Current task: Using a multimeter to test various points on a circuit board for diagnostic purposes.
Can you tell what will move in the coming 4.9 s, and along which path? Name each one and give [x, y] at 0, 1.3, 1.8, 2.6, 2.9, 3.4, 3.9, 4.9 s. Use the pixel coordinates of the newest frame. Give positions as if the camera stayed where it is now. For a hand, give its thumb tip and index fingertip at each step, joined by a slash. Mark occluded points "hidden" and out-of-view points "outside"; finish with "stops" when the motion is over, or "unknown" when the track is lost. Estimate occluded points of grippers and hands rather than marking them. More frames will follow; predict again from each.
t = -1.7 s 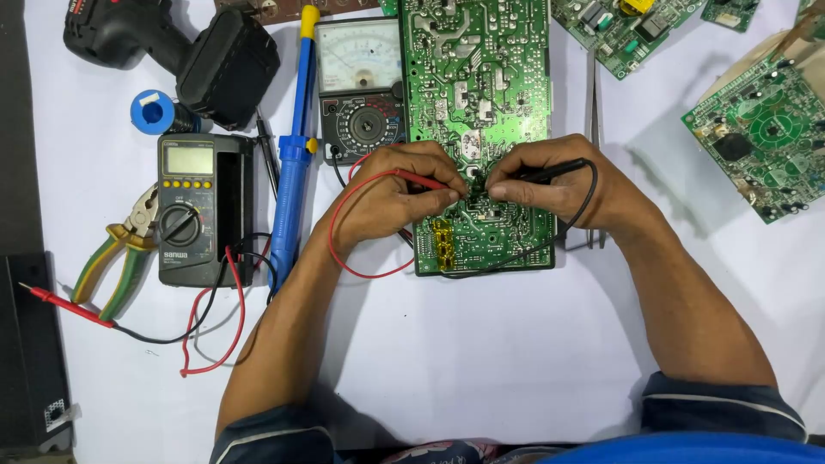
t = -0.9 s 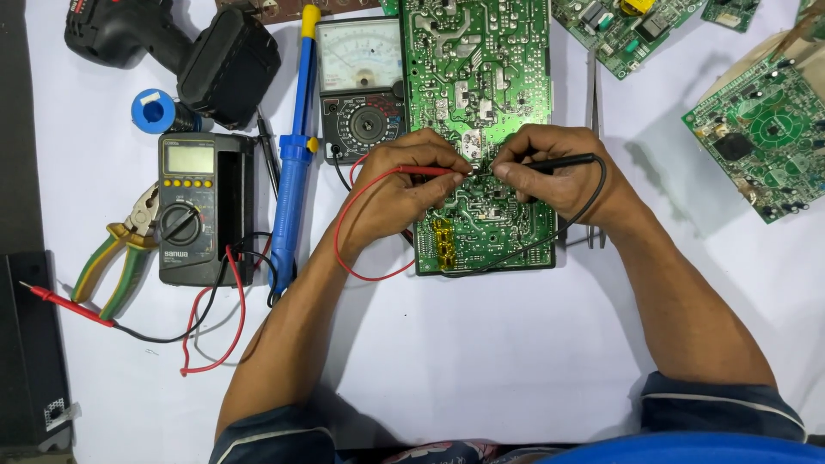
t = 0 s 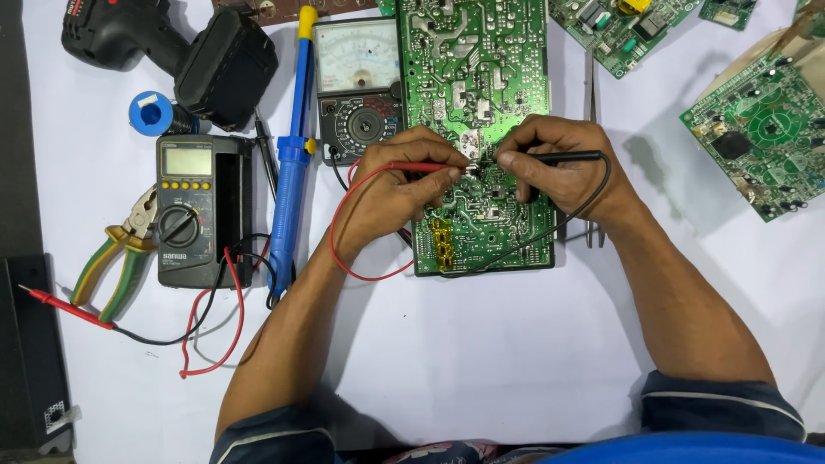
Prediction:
red multimeter probe: [423, 166] [447, 170] [440, 170] [457, 174] [459, 174] [463, 179] [462, 177] [453, 173]
black multimeter probe: [558, 156] [567, 174] [558, 152] [578, 182] [575, 185] [578, 175] [578, 172] [574, 168]
left hand: [459, 175]/[468, 162] [471, 171]/[475, 151] [464, 171]/[467, 155] [483, 175]/[482, 162] [484, 173]/[483, 159] [488, 178]/[489, 164] [488, 176]/[488, 161] [482, 177]/[481, 162]
right hand: [505, 162]/[504, 163] [507, 193]/[501, 180] [502, 137]/[498, 127] [517, 163]/[521, 160] [517, 169]/[526, 168] [516, 162]/[528, 167] [515, 159]/[530, 165] [512, 158]/[521, 160]

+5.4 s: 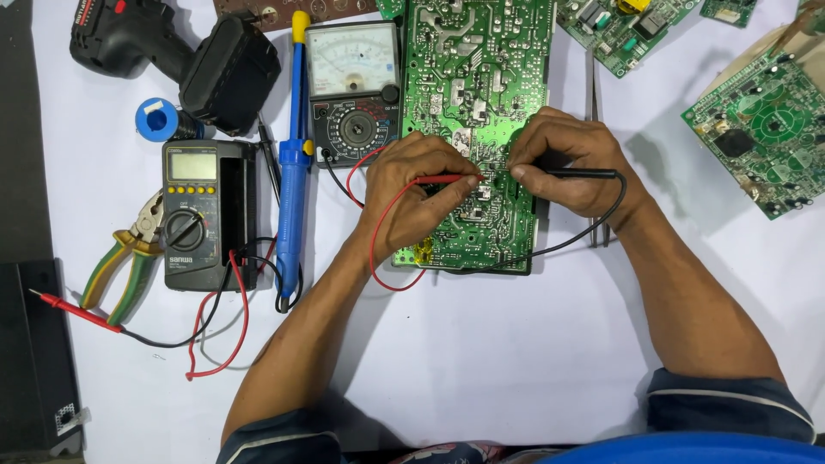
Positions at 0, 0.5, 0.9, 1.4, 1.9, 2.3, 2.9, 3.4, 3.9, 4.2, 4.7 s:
black multimeter probe: [574, 173] [577, 168] [571, 166] [554, 180] [551, 166] [559, 170] [557, 171] [562, 168] stops
right hand: [507, 168]/[519, 171] [511, 163]/[522, 166] [508, 158]/[518, 159] [502, 175]/[514, 160] [507, 157]/[507, 140] [506, 172]/[509, 157] [508, 173]/[510, 161] [508, 174]/[509, 167] [509, 166]/[510, 156] [510, 170]/[511, 163] [511, 160]/[514, 155]

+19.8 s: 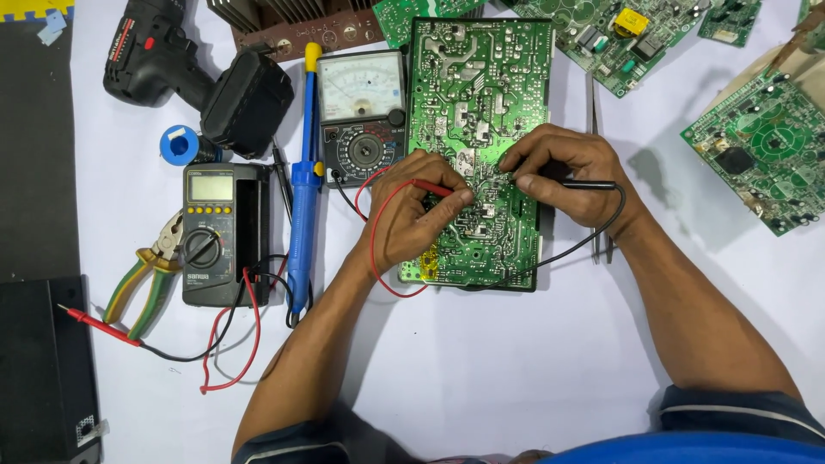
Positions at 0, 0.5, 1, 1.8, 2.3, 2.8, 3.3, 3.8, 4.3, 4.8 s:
right hand: [515, 181]/[519, 183] [513, 183]/[519, 186] [513, 179]/[517, 183] [513, 179]/[517, 182] [512, 181]/[519, 186] [505, 195]/[508, 184] [511, 190]/[511, 183] stops

